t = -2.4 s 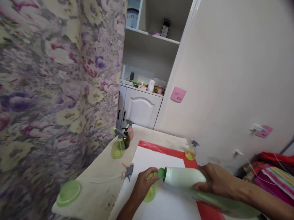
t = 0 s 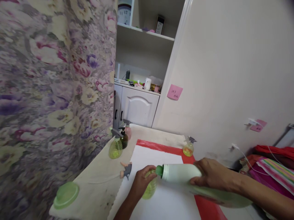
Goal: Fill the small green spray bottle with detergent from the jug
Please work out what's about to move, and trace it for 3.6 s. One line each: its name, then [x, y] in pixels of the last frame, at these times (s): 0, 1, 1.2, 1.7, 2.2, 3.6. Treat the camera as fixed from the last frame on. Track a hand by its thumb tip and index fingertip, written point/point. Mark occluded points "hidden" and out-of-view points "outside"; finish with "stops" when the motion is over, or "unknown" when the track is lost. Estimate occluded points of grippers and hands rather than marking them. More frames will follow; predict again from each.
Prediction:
pale green detergent jug: [196, 182] [195, 181] [196, 182] [196, 181] [196, 181] [176, 151]
right hand: [192, 181]/[200, 179] [192, 181]/[201, 179] [192, 181]/[200, 178] [192, 181]/[200, 179] [191, 181]/[200, 178] [187, 151]/[186, 162]

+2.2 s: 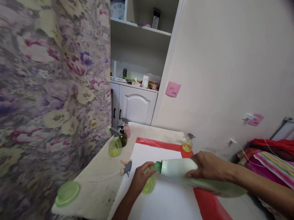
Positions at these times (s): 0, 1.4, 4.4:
pale green detergent jug: [193, 175] [175, 147] [178, 150]
grey and peach spray head with tube: [127, 167] [127, 167] [151, 159]
left hand: [155, 170]/[155, 166] [152, 168]/[154, 166] [155, 165]/[151, 159]
right hand: [189, 175]/[198, 172] [185, 146]/[184, 157] [145, 195]/[152, 170]

